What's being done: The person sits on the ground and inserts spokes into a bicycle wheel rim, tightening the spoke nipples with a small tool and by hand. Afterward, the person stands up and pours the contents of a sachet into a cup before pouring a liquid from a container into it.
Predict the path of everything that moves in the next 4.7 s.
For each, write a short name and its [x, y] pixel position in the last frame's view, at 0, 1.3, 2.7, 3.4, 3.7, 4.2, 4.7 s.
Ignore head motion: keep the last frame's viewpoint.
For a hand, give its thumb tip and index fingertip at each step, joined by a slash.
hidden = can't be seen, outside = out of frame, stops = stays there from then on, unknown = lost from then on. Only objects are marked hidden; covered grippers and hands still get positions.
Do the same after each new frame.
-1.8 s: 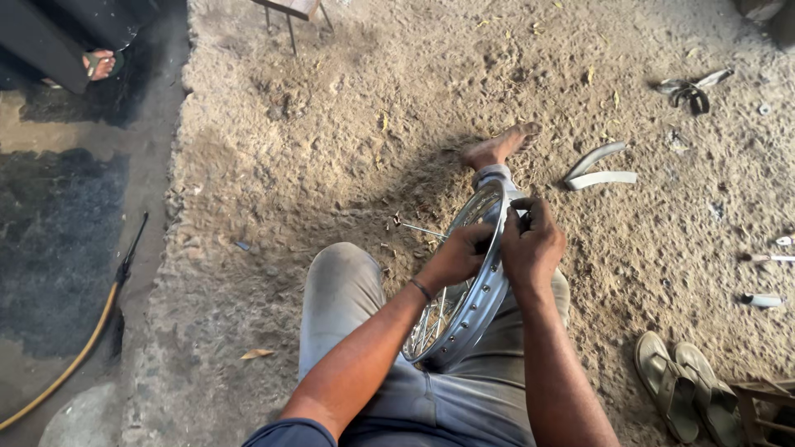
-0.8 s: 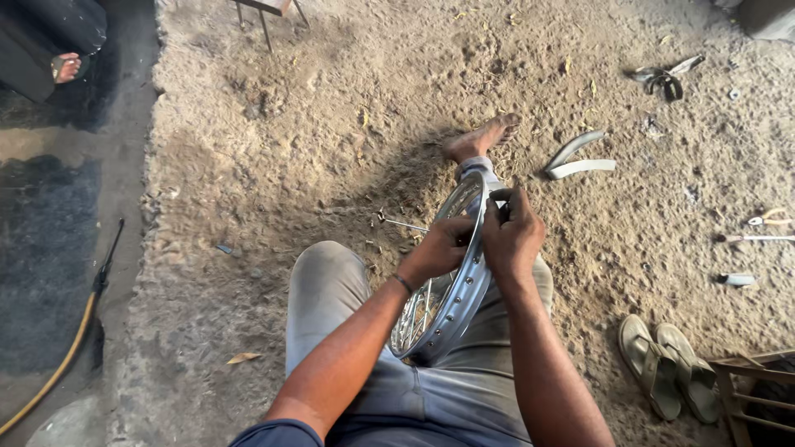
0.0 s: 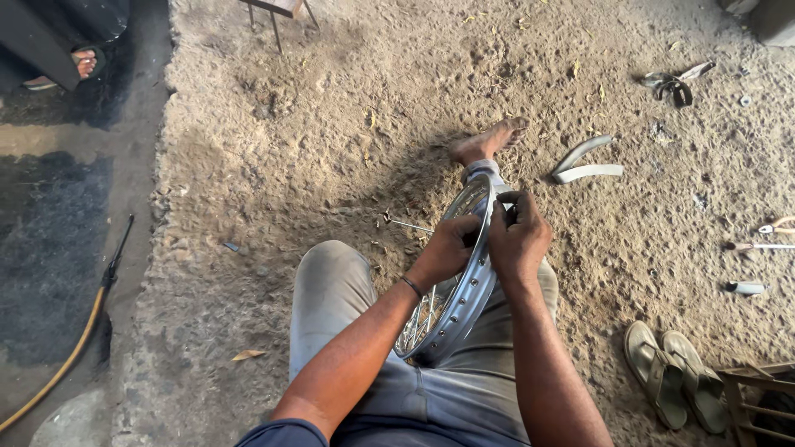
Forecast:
right hand: [496, 208]/[502, 203] [498, 205]/[505, 201] [495, 206]/[502, 202] [493, 205]/[500, 200] [493, 205]/[500, 200] [487, 247]/[495, 242] [489, 248]/[492, 238]

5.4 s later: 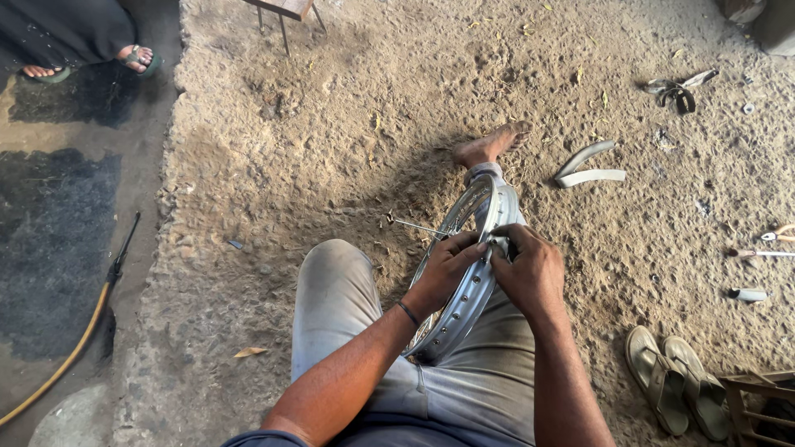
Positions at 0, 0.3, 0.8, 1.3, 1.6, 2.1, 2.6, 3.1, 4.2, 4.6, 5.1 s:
left hand: [483, 247]/[492, 245] [481, 247]/[492, 243] [483, 251]/[494, 245] [481, 250]/[492, 246] [482, 251]/[492, 247] [480, 250]/[491, 246] [480, 251]/[491, 246] [480, 250]/[488, 243] [385, 228]/[382, 223] [480, 267]/[476, 258] [491, 267]/[471, 273]
right hand: [493, 247]/[498, 239] [495, 247]/[501, 241] [498, 252]/[502, 244] [498, 251]/[504, 245] [495, 250]/[502, 243] [497, 251]/[501, 243] [496, 252]/[503, 244] [497, 241]/[501, 233] [464, 250]/[467, 243] [538, 242]/[523, 231] [527, 279]/[520, 285]

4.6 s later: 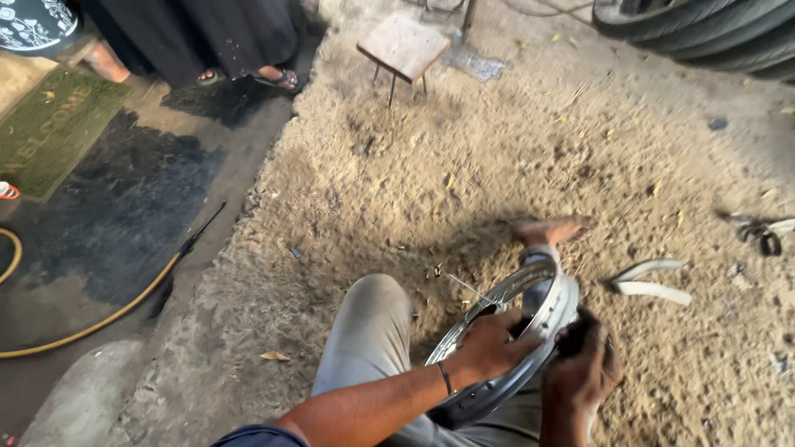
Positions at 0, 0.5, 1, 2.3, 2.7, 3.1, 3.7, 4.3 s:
left hand: [533, 335]/[529, 326] [544, 338]/[520, 339] [534, 349]/[505, 365] [542, 349]/[529, 352] [540, 353]/[532, 352] [538, 351]/[533, 345] [537, 349]/[532, 301] [527, 373]/[509, 330]
right hand: [599, 329]/[584, 313] [575, 365]/[567, 368] [551, 375]/[544, 352] [559, 371]/[559, 368] [563, 339]/[545, 329] [562, 349]/[543, 335] [549, 337]/[533, 321] [529, 300]/[517, 290]

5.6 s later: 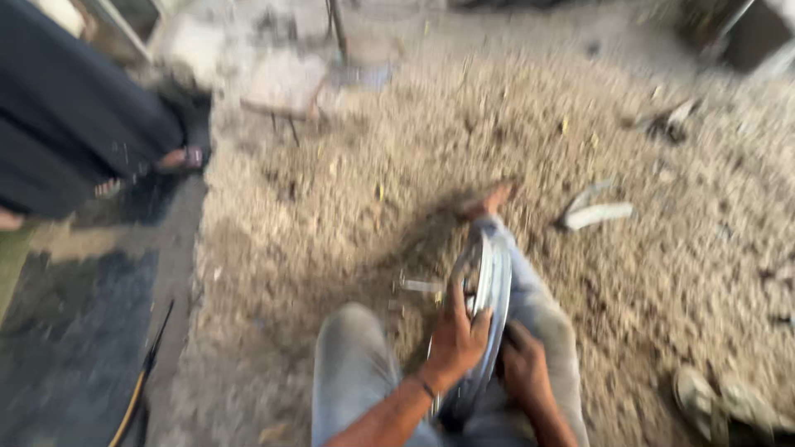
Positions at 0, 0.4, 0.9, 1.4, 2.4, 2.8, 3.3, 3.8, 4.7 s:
left hand: [482, 312]/[466, 275] [470, 317]/[473, 314] [482, 311]/[476, 317] [486, 315]/[485, 319] [500, 323]/[473, 282] [490, 364]/[473, 354] [475, 338]/[480, 320] [495, 324]/[477, 301] [491, 325]/[478, 337]
right hand: [498, 336]/[491, 330] [480, 335]/[468, 328] [499, 343]/[494, 333] [512, 350]/[508, 341] [502, 274]/[479, 259] [508, 298]/[489, 289] [529, 318]/[515, 313] [534, 323]/[525, 313] [511, 345]/[502, 336]

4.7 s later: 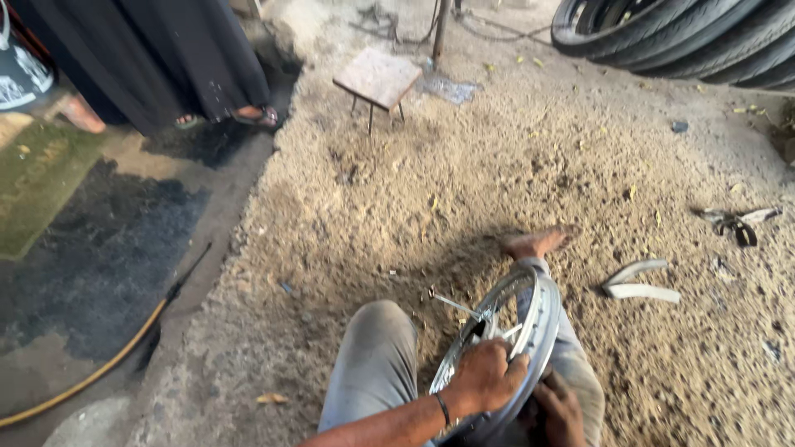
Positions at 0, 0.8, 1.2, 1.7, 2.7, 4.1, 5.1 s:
left hand: [526, 358]/[506, 366] [531, 368]/[508, 317] [501, 399]/[489, 397] [499, 359]/[502, 348] [519, 356]/[507, 352] [524, 358]/[513, 316] [475, 242]/[462, 243]
right hand: [532, 386]/[523, 374] [526, 334]/[516, 321] [520, 359]/[508, 352] [544, 372]/[531, 357] [516, 374]/[508, 370] [522, 337]/[515, 327] outside

